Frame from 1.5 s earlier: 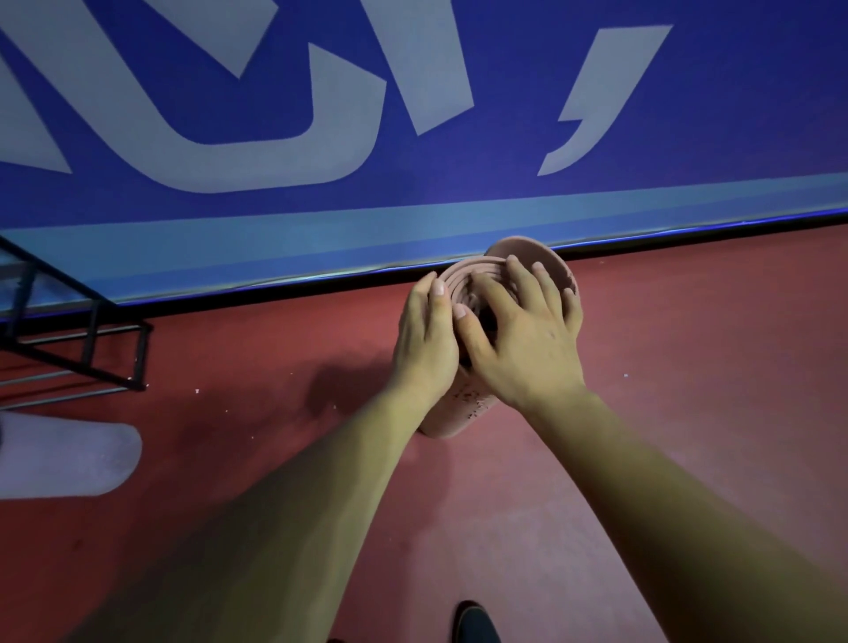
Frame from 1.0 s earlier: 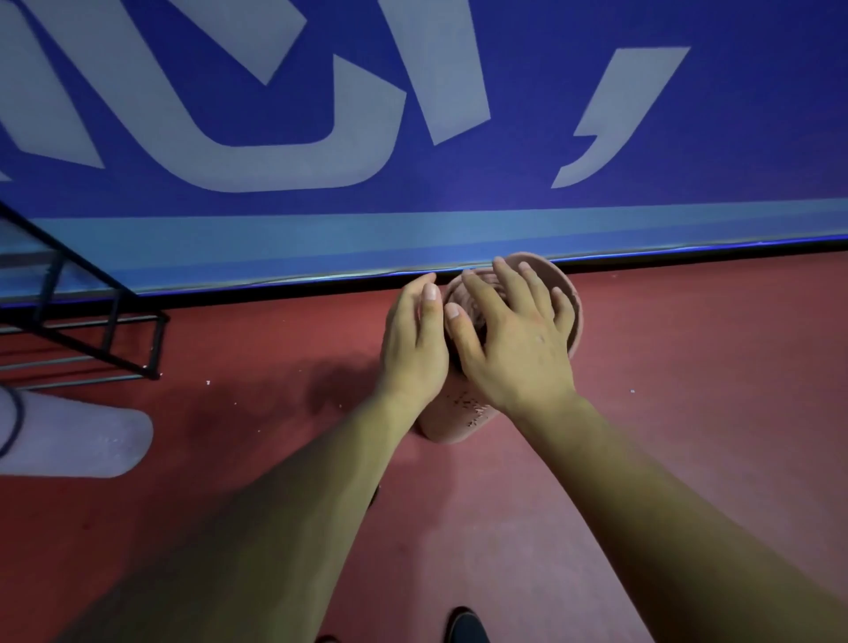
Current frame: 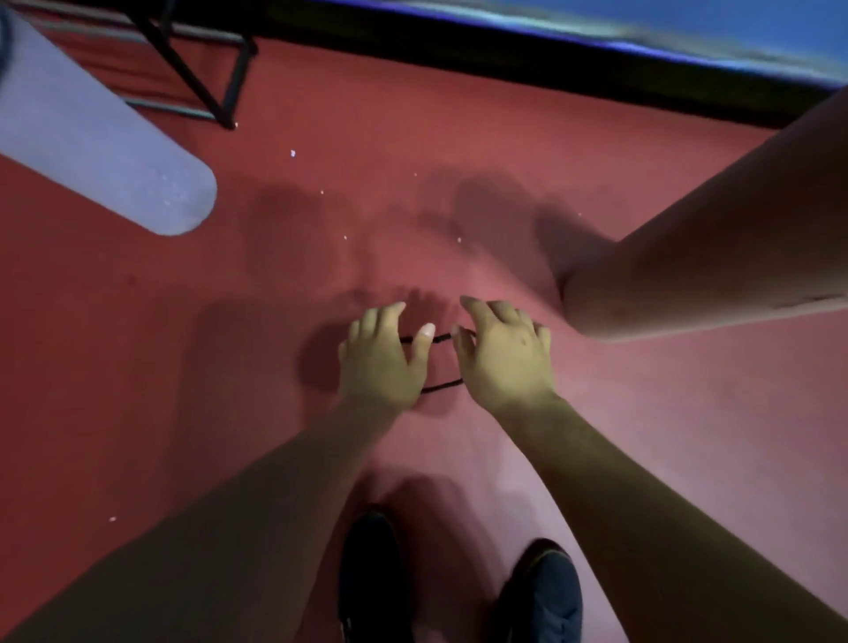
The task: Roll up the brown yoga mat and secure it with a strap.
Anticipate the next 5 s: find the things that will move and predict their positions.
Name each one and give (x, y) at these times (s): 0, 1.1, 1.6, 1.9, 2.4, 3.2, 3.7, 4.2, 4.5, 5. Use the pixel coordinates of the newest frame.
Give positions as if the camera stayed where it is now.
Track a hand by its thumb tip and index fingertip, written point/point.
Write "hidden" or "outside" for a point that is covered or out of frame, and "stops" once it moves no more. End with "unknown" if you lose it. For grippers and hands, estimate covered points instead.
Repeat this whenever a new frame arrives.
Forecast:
rolled brown yoga mat: (735, 252) (735, 252) (735, 252) (735, 252) hidden hidden hidden hidden hidden outside
black elastic loop strap: (439, 363) (616, 250) outside outside outside outside outside outside outside outside
left hand: (427, 323)/(402, 308) (805, 26)/(674, 135) unknown
right hand: (458, 325)/(463, 298) outside/(847, 120) unknown

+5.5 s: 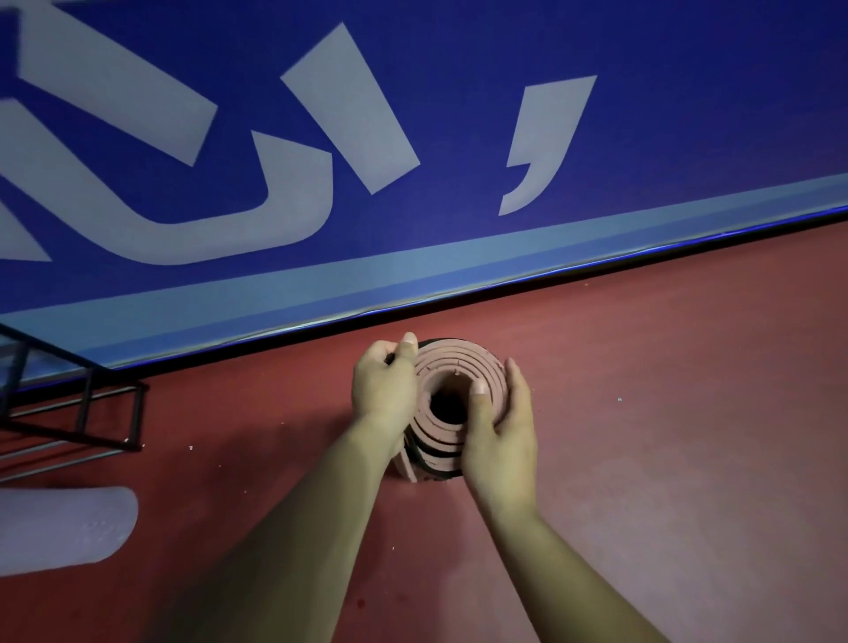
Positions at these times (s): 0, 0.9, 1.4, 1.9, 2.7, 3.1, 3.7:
rolled brown yoga mat: (448, 408) (415, 404) (422, 399) (415, 392) (414, 384) stops
black elastic loop strap: (437, 411) (386, 405) (397, 388) (396, 387) (406, 368) (408, 363) (408, 357)
left hand: (407, 331)/(412, 361) (382, 386)/(355, 421) (346, 395)/(352, 412) (343, 409)/(364, 429) (355, 337)/(347, 334) (378, 328)/(364, 304) (371, 316)/(375, 328)
right hand: (477, 384)/(506, 358) (446, 366)/(469, 346) (452, 369)/(484, 348) (441, 357)/(469, 336) (443, 358)/(453, 318) (425, 304)/(442, 317) (421, 294)/(436, 310)

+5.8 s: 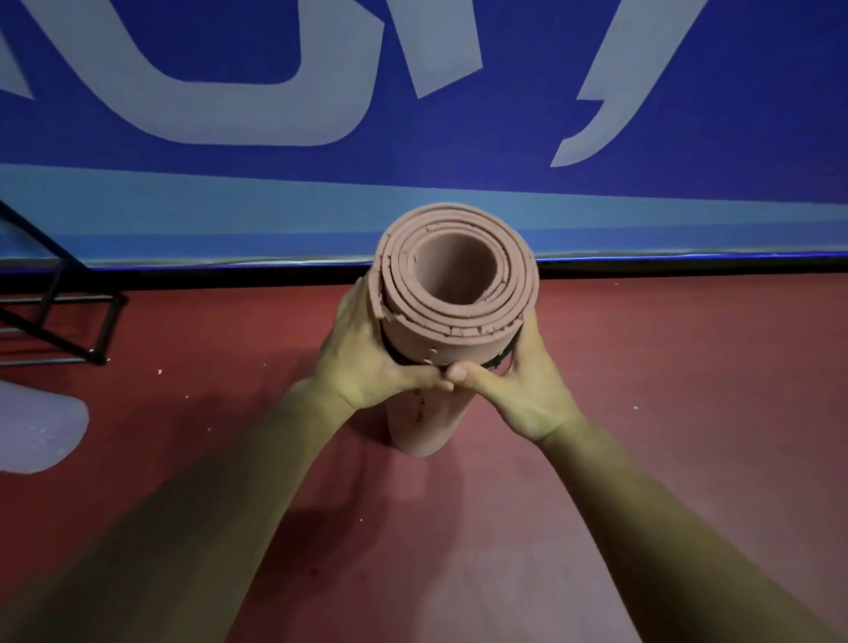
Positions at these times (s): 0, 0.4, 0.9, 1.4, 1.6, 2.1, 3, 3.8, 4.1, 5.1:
rolled brown yoga mat: (444, 331) (448, 352) (439, 390) (436, 407) (438, 395) (436, 390) (440, 388) (441, 394) (440, 396) (439, 380)
black elastic loop strap: (448, 366) (458, 350) (443, 325) (437, 342) (441, 341) (437, 343) (443, 366) (445, 392) (445, 403) (444, 414)
left hand: (463, 377)/(398, 246) (463, 346)/(397, 261) (439, 340)/(392, 272) (440, 365)/(375, 265) (437, 370)/(387, 285) (438, 371)/(377, 281) (442, 374)/(393, 300) (449, 396)/(390, 305) (451, 400)/(392, 304) (446, 403)/(390, 322)
right hand: (433, 362)/(486, 264) (456, 365)/(490, 288) (452, 338)/(517, 253) (439, 363)/(487, 283) (449, 381)/(494, 291) (449, 386)/(497, 294) (448, 386)/(474, 320) (449, 398)/(470, 324) (450, 399)/(488, 304) (450, 398)/(470, 335)

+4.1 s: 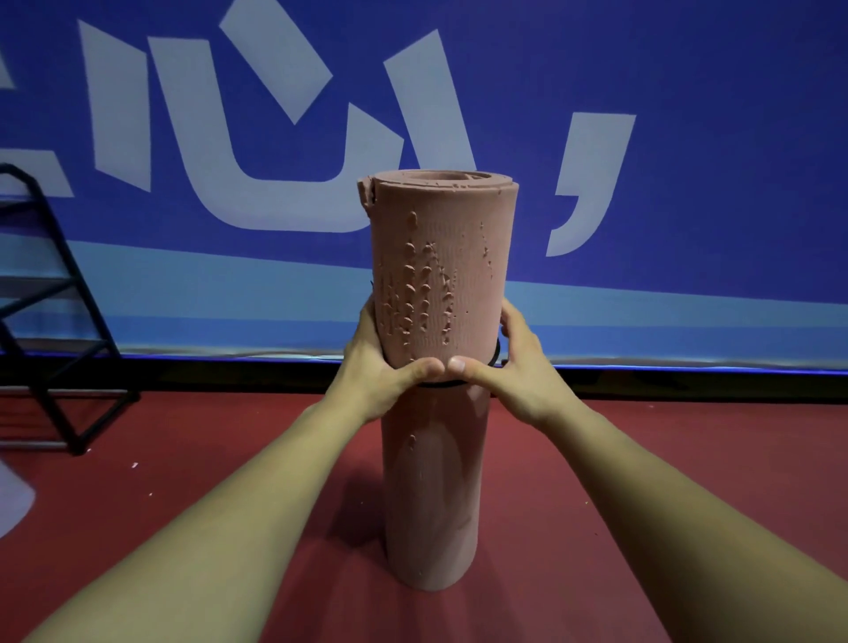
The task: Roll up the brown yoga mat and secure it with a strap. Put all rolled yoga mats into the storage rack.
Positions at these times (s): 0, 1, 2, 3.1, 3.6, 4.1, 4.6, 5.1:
rolled brown yoga mat: (436, 379) (437, 378) (436, 377) (442, 377) (438, 356) (444, 251) (374, 39) hidden
black elastic loop strap: (441, 382) (443, 411) (444, 432) (439, 439) (439, 439) (445, 372) (399, 213) hidden
left hand: (447, 363)/(390, 292) (445, 394)/(389, 329) (441, 424)/(386, 345) (438, 287)/(383, 260) (433, 286)/(391, 270) (420, 155)/(398, 162) outside unknown
right hand: (446, 365)/(488, 293) (450, 397)/(472, 329) (450, 425)/(467, 353) (478, 282)/(476, 283) (488, 281)/(481, 294) (486, 144)/(461, 179) outside unknown

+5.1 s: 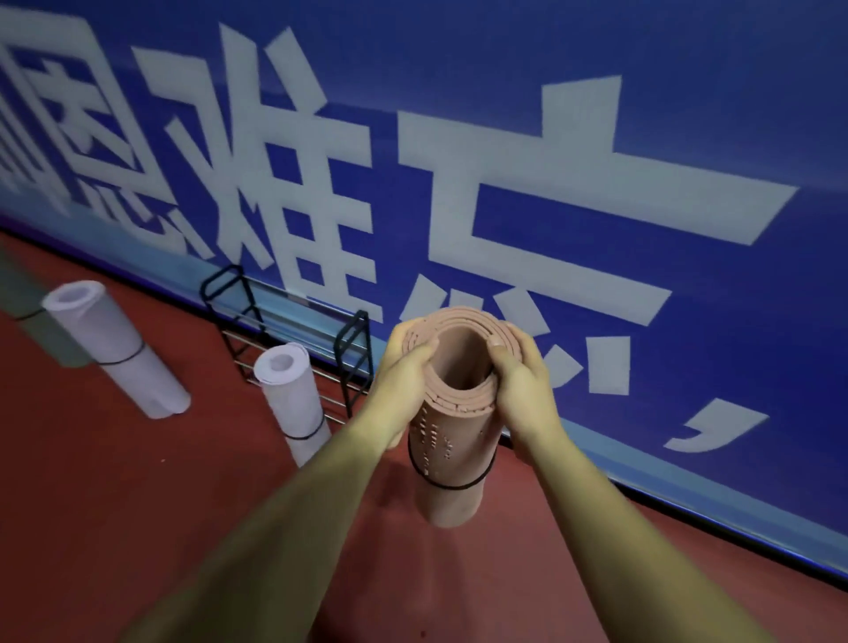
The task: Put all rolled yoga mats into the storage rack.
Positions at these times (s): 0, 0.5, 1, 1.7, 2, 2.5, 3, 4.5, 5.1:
rolled brown yoga mat: (454, 418) (245, 237) (228, 148) (267, 178) (277, 204) (301, 222) (292, 214) (328, 299) (330, 305)
black elastic loop strap: (452, 485) (257, 317) (233, 208) (264, 230) (273, 254) (293, 271) (287, 264) hidden hidden
left hand: (436, 343)/(439, 323) (202, 126)/(217, 114) (202, 71)/(213, 64) (269, 130)/(276, 127) (286, 172)/(292, 165) (307, 196)/(313, 190) (297, 185)/(304, 183) (325, 286)/(328, 285) (325, 293)/(328, 289)
right hand: (492, 343)/(494, 323) (275, 134)/(281, 116) (253, 80)/(255, 67) (298, 143)/(308, 140) (306, 181)/(315, 175) (327, 201)/(335, 198) (320, 194)/(327, 190) (344, 288)/(355, 294) (346, 296)/(356, 300)

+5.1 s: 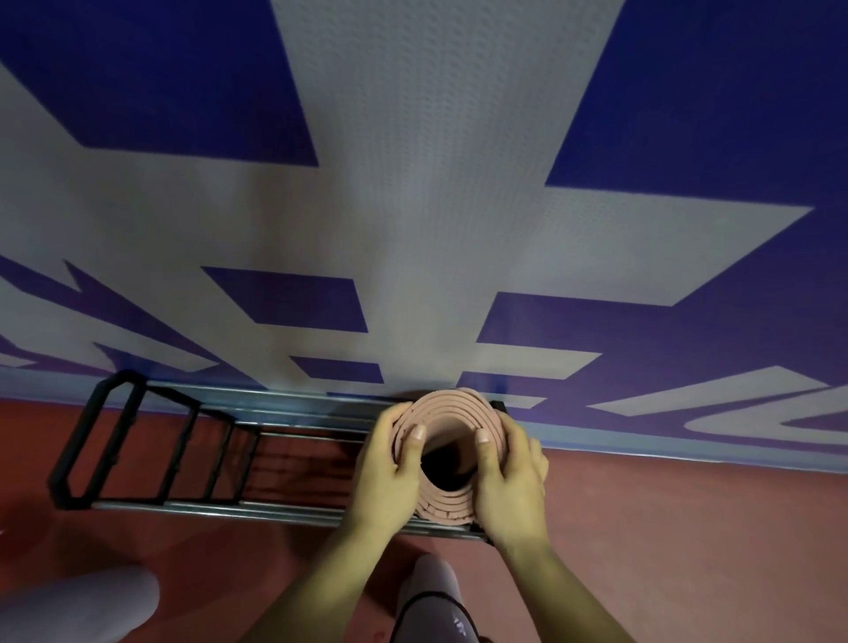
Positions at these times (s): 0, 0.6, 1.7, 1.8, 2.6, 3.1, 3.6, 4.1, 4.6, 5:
left hand: (417, 428)/(414, 405) (435, 428)/(415, 396) (420, 443)/(400, 405) (415, 446)/(398, 405) (431, 439)/(399, 404) (450, 446)/(416, 414) (448, 445)/(417, 404) (438, 451)/(406, 403) (440, 485)/(420, 420) (441, 598)/(423, 519)
right hand: (485, 426)/(492, 409) (483, 428)/(489, 409) (460, 439)/(472, 414) (458, 438)/(466, 413) (481, 451)/(485, 430) (496, 451)/(493, 448) (481, 439)/(494, 418) (482, 449)/(514, 416) (496, 475)/(521, 433) (489, 575)/(503, 523)

